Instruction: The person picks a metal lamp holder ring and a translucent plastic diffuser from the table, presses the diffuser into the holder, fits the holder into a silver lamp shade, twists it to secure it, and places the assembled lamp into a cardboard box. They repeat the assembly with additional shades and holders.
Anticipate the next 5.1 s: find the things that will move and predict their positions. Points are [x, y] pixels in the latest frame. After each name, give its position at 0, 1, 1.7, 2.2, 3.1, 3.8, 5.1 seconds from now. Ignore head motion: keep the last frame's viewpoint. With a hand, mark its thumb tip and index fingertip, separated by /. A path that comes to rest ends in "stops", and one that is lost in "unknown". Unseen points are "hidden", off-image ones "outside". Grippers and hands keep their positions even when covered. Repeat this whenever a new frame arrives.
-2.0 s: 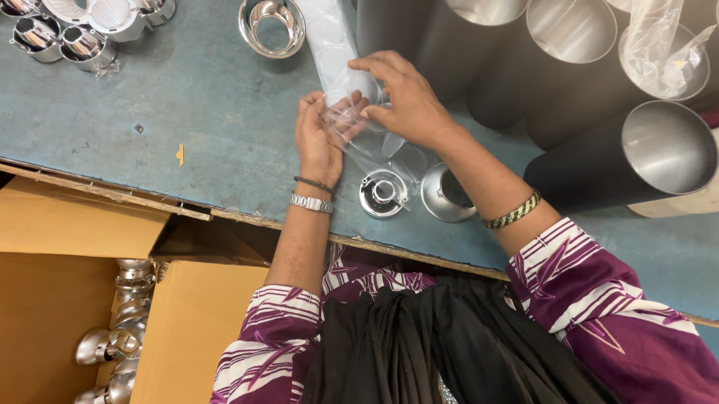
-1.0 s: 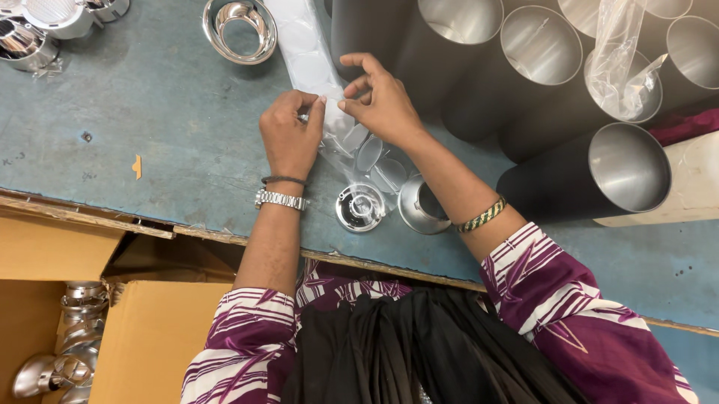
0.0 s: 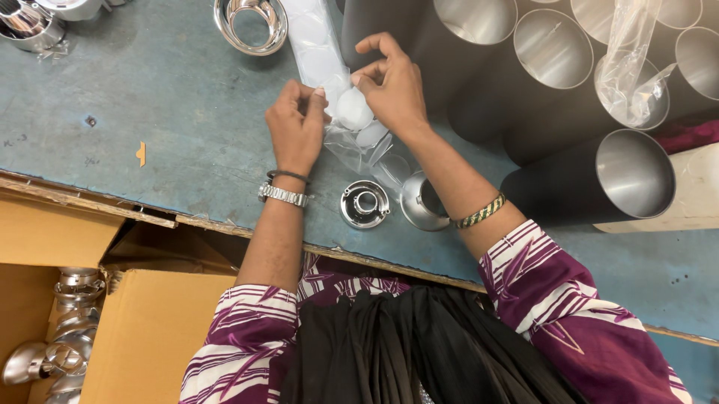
clear plastic sleeve of diffuser discs: [342, 112] [333, 112] [330, 109] [343, 127] stops
translucent diffuser disc: hidden [343, 98] [377, 89] [477, 178] [446, 216] stops
silver lamp shade: [426, 202] [426, 202] [426, 202] [426, 202] [437, 221] stops
left hand: [320, 89]/[316, 102] [288, 81]/[299, 87] [272, 78]/[276, 84] [397, 186]/[380, 134] [449, 249]/[444, 180] [451, 250]/[445, 185] [451, 251]/[442, 188]
right hand: [355, 76]/[360, 46] [333, 122]/[331, 83] [377, 108]/[388, 66] [468, 198]/[484, 155] [456, 214]/[462, 191] [456, 211]/[455, 199] [462, 205]/[456, 200]

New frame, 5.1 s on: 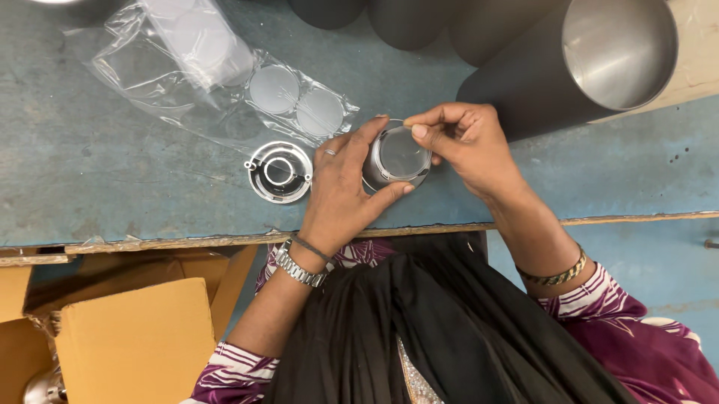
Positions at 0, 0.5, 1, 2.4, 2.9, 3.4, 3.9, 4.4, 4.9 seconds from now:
chrome lamp holder ring: [280, 172] [280, 172] [280, 172] [280, 172] [280, 172] [280, 172] [280, 172] [219, 127] [414, 209]
left hand: [411, 191]/[382, 117] [412, 191]/[384, 117] [413, 191]/[386, 115] [410, 188]/[392, 147] [411, 189]/[394, 145] [417, 192]/[392, 169] [327, 200]/[294, 167] [256, 148]/[197, 102] [427, 234]/[432, 209]
right hand: [415, 130]/[407, 126] [409, 135]/[405, 127] [402, 152]/[400, 130] [415, 176]/[415, 152] [408, 183]/[414, 152] [411, 185]/[418, 161] [421, 182]/[440, 118] [393, 197]/[424, 114] [393, 266]/[415, 179]

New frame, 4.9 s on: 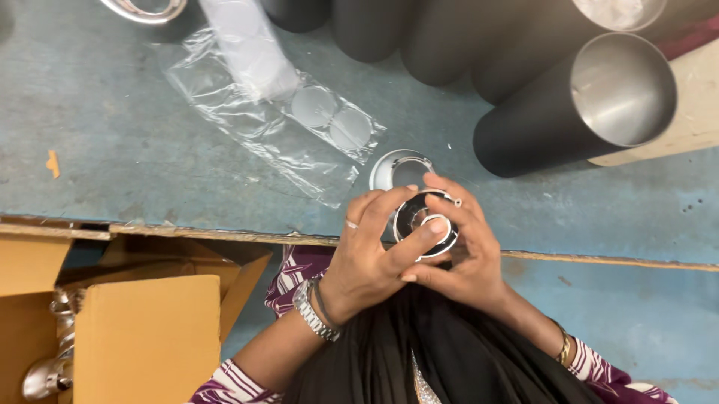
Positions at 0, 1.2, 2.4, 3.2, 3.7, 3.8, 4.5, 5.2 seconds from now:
translucent diffuser disc: [411, 176] [424, 191] hidden hidden hidden hidden hidden hidden
silver lamp shade: [401, 178] [419, 193] [411, 198] [420, 199] [428, 200] [429, 200] [423, 197] [423, 195]
chrome lamp holder ring: [428, 223] [487, 187] [429, 197] [426, 197] [433, 197] stops
left hand: [438, 252]/[444, 223] [436, 243]/[414, 149] [411, 228]/[414, 154] [446, 230]/[424, 162] [453, 227]/[431, 162] [453, 228]/[432, 161] [452, 230]/[432, 162] [439, 230]/[428, 156]
right hand: [403, 281]/[431, 199] [471, 222]/[520, 140] [413, 230]/[432, 158] [422, 231]/[450, 142] [423, 233]/[478, 137] [422, 232]/[474, 139] [494, 178]/[486, 122] [448, 218]/[448, 172]

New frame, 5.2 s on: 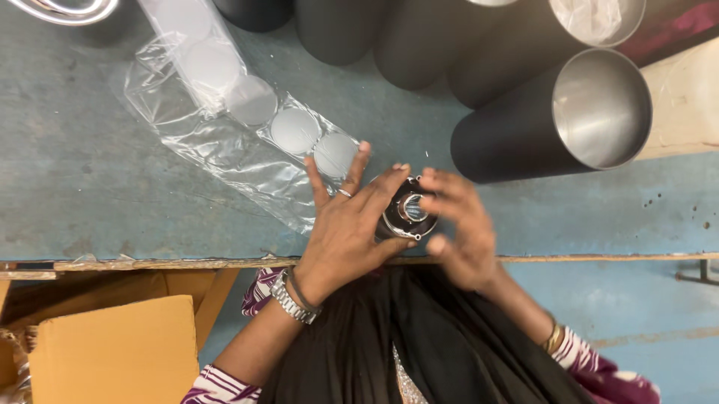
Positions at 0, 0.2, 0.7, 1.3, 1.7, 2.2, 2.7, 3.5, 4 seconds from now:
silver lamp shade: [402, 211] [417, 239] [409, 246] [426, 270] [428, 235] [412, 255] [435, 233] [426, 228] outside
chrome lamp holder ring: [411, 209] [438, 213] [408, 208] [421, 228] [423, 195] [406, 216] [427, 192] [418, 191] outside
left hand: [419, 243]/[406, 170] [445, 259]/[417, 181] [456, 273]/[394, 199] [486, 289]/[415, 228] [447, 287]/[395, 180] [459, 285]/[390, 214] [465, 291]/[407, 178] [467, 251]/[408, 188] [30, 352]/outside
right hand: [428, 235]/[428, 188] [458, 265]/[460, 197] [502, 221]/[460, 178] [491, 237]/[446, 211] [509, 185]/[452, 175] [490, 209]/[432, 200] [492, 162]/[445, 173] [475, 171]/[444, 175] [344, 208]/[337, 175]

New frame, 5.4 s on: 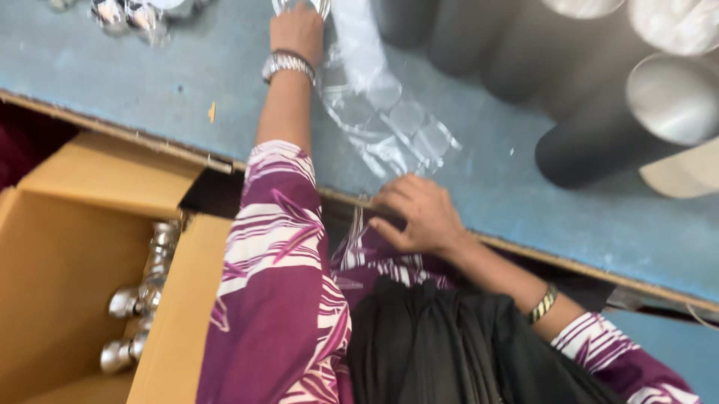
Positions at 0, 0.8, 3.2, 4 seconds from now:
clear plastic sleeve of diffuser discs: [373, 92] [373, 92] [381, 119] [376, 100]
silver lamp shade: [301, 7] [430, 141] [478, 185] [478, 185]
left hand: [315, 24]/[317, 21] [389, 159]/[399, 163] unknown
right hand: [373, 223]/[378, 205] [432, 197]/[495, 149] [379, 93]/[393, 74] [370, 106]/[366, 75]

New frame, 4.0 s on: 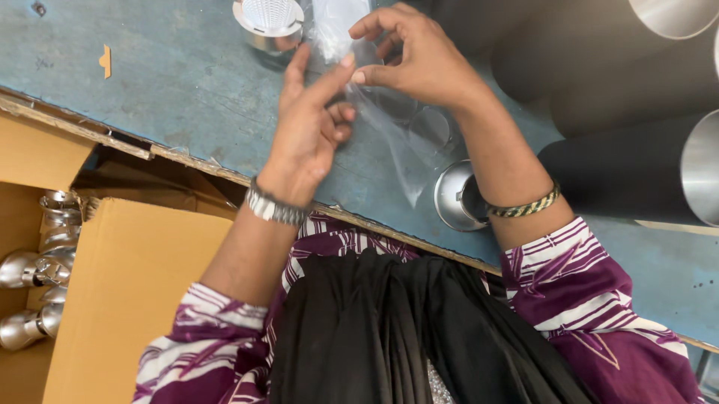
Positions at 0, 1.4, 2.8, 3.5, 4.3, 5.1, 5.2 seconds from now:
clear plastic sleeve of diffuser discs: [365, 73] [363, 79] [353, 102] stops
silver lamp shade: [464, 195] [464, 195] [458, 216] [452, 219] [457, 218] [467, 209] [467, 209]
translucent diffuser disc: [365, 56] [446, 28] [471, 218] [469, 222] [471, 222] [481, 212] [481, 212]
left hand: [346, 70]/[310, 50] [352, 58]/[322, 3] [461, 251]/[477, 162] [459, 261]/[465, 219] [462, 260]/[468, 223] [243, 91]/[231, 44] [249, 79]/[241, 36]
right hand: [357, 82]/[355, 35] [496, 17]/[495, 25] [488, 216]/[492, 200] [471, 232]/[486, 204] [473, 247]/[479, 230] [479, 237]/[498, 222] [481, 237]/[500, 221]

